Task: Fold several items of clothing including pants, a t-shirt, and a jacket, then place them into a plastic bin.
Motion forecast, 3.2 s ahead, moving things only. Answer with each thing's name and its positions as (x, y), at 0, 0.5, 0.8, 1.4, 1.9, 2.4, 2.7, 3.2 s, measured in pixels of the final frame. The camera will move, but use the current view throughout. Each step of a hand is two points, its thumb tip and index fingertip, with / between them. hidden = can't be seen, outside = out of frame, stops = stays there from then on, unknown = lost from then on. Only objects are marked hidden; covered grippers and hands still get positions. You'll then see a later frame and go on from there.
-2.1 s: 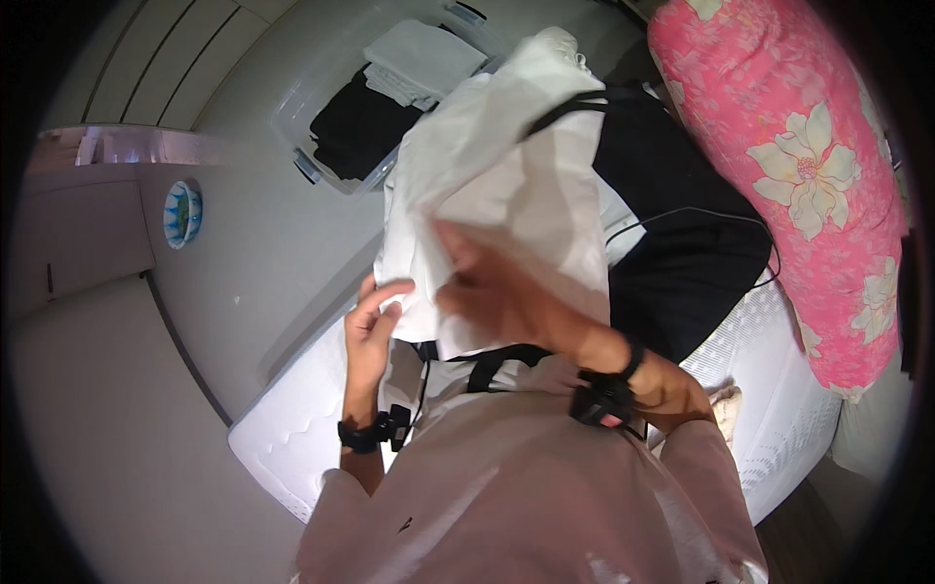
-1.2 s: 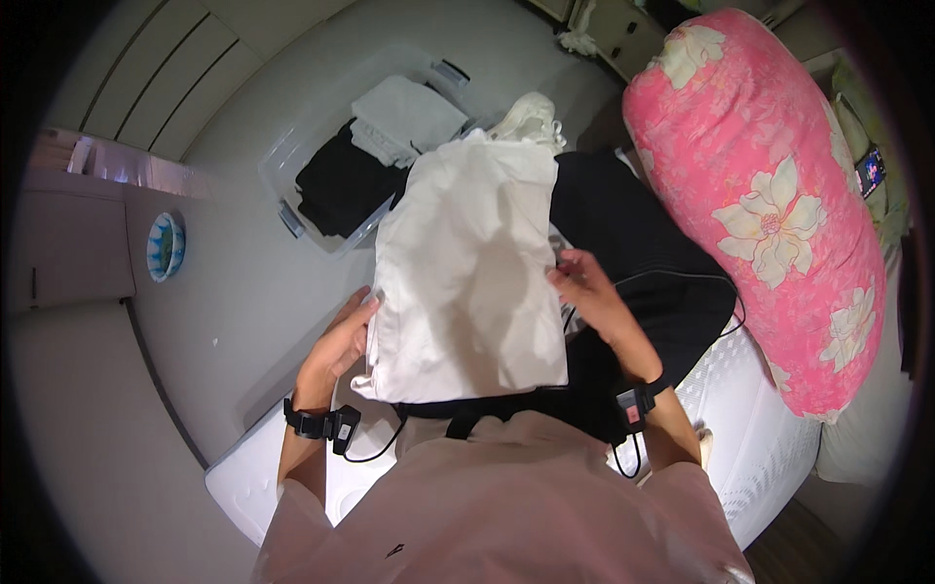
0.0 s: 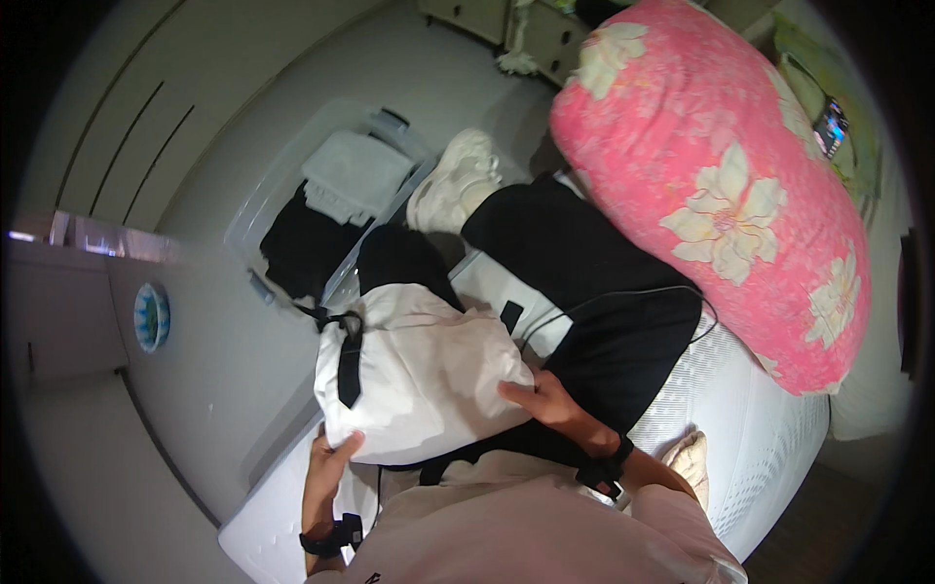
white pants with black trim: (419, 377) (405, 353) (318, 242) (298, 248) stops
left hand: (358, 432)/(359, 425) (334, 391)/(331, 371) (198, 264)/(194, 242) (285, 338)/(291, 337) (321, 312)/(329, 315) (360, 302)/(362, 305) (429, 346)/(418, 343) (334, 550)/(338, 560)
right hand: (502, 386)/(498, 374) (477, 356)/(467, 353) (397, 273)/(387, 247) (316, 370)/(272, 336) outside (664, 391)/(666, 384) (573, 539)/(574, 547) (583, 489)/(579, 497)

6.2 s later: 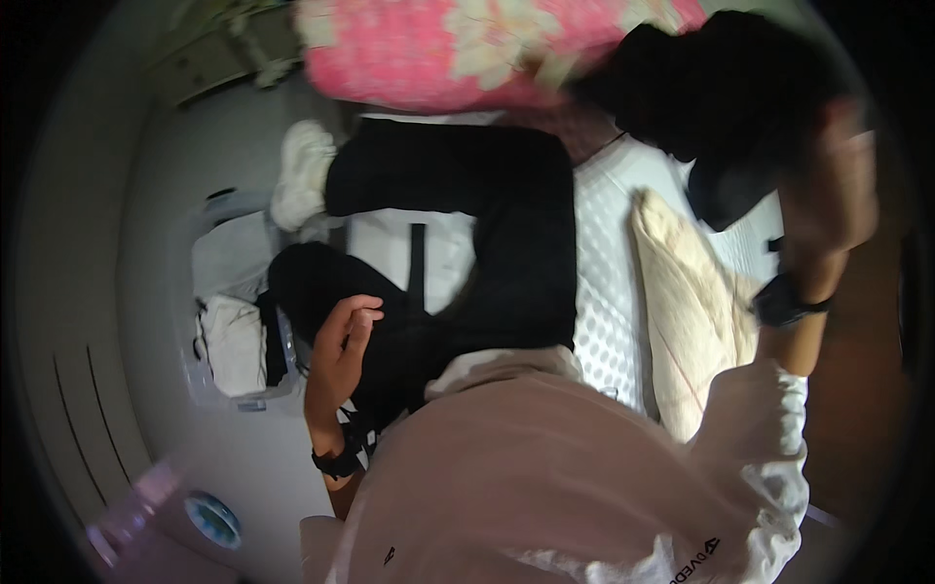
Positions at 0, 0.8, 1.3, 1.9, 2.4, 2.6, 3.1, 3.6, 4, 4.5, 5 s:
black jacket with striped trim: (723, 109) (472, 190) (362, 221) (347, 269) (346, 287) (348, 284) (376, 302) (415, 307) (403, 278) (416, 271) (418, 278)
left hand: (368, 311)/(375, 301) (465, 270)/(449, 257) (232, 353)/(237, 331) (405, 395)/(392, 389) (283, 274)/(267, 270) (316, 276)/(300, 282) (474, 349)/(465, 363) (428, 280)/(403, 247) (460, 353)/(454, 324) (474, 370)/(486, 361) (468, 359)/(487, 318)
right hand: (828, 91)/(785, 77) (534, 281)/(543, 272) (546, 227)/(574, 212) (471, 237)/(469, 230) (400, 260)/(399, 236) (411, 260)/(408, 264) (415, 245)/(397, 238) (496, 321)/(462, 322) (475, 220)/(466, 160) (501, 320)/(481, 302) (544, 277)/(514, 238)

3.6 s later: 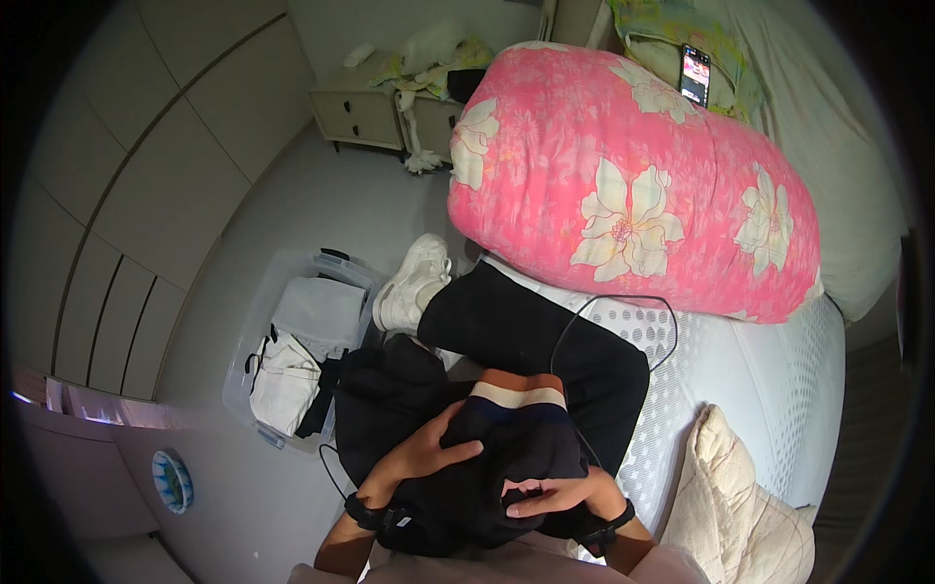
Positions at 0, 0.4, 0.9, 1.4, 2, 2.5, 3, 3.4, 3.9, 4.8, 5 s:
black jacket with striped trim: (460, 460) (461, 434) (475, 433) (474, 446) (479, 464) (459, 440) (436, 412) (477, 422) (488, 416) (498, 425) (495, 419)
left hand: (482, 444)/(475, 402) (479, 516)/(486, 490) (482, 537)/(496, 532) (482, 528)/(516, 501) (460, 576)/(502, 513) unknown
right hand: (524, 502)/(494, 490) (547, 412)/(563, 352) (528, 505)/(519, 479) (580, 490)/(571, 448) (629, 525)/(606, 490) unknown

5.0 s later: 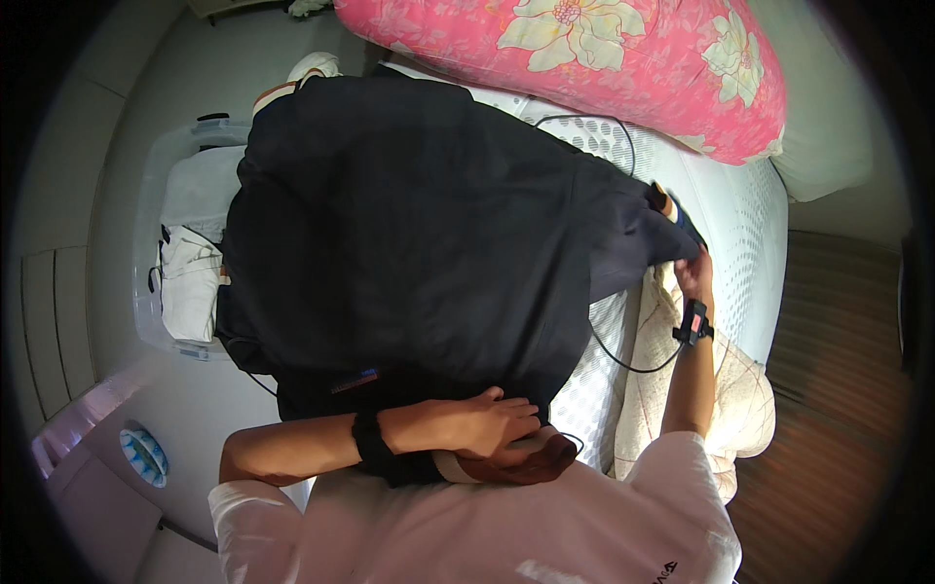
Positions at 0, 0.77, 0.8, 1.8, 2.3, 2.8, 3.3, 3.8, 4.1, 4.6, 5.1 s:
black jacket with striped trim: (416, 255) (413, 260) (411, 261) (391, 267) (388, 263) (380, 268) (382, 265) (362, 275) (355, 275) (372, 263) (367, 270)
left hand: (525, 453)/(529, 426) (521, 453)/(519, 427) (522, 453)/(521, 426) (277, 260)/(260, 232) (269, 357)/(269, 371) (233, 355)/(241, 339) (224, 372)/(242, 364) (159, 395)/(165, 376) (144, 401)/(133, 395) (311, 338)/(304, 312) (380, 388)/(363, 348)
right hand: (699, 236)/(683, 227) (520, 280)/(513, 236) (492, 303)/(480, 254) (544, 237)/(563, 259) (561, 215)/(569, 254) (569, 210)/(573, 249) (574, 209)/(577, 247) (571, 207)/(574, 246) (571, 206)/(574, 245) (565, 229)/(566, 253) (508, 372)/(489, 336)

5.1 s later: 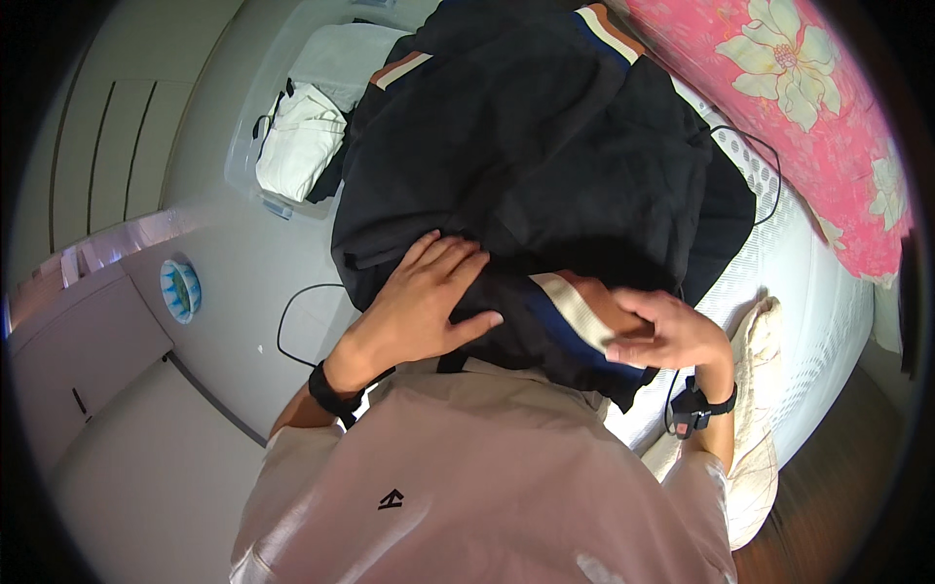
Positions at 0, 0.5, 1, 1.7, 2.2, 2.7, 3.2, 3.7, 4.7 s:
black jacket with striped trim: (519, 190) (511, 205) (512, 220) (513, 214) (535, 220) (531, 203) (500, 279) (446, 186) (482, 179)
left hand: (479, 313)/(480, 266) (433, 427)/(432, 391) (433, 386)/(442, 378) (465, 389)/(490, 376) (376, 354)/(412, 323) (367, 362)/(393, 320) (312, 437)/(316, 426) (223, 198)/(237, 184) (324, 256)/(341, 254)
right hand: (612, 353)/(607, 309) (582, 320)/(562, 305) (588, 180)/(574, 185) (646, 138)/(628, 120) (652, 364)/(643, 313) (644, 360)/(640, 350) (679, 423)/(703, 410) (681, 63)/(662, 38) (641, 185)/(647, 149)

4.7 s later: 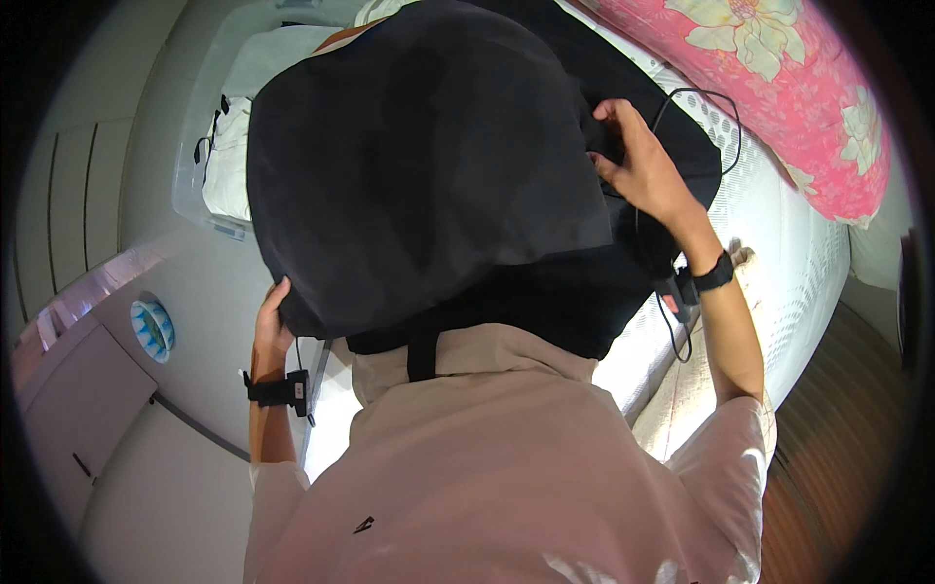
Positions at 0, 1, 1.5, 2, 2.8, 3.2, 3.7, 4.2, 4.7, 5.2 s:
black jacket with striped trim: (431, 168) (433, 168) (452, 165) (474, 162) (499, 178) (502, 169) (502, 170) (506, 168) (401, 151) (364, 164)
left hand: (283, 272)/(300, 266) (255, 286)/(262, 275) unknown
right hand: (600, 154)/(603, 116) (619, 196)/(610, 189) unknown

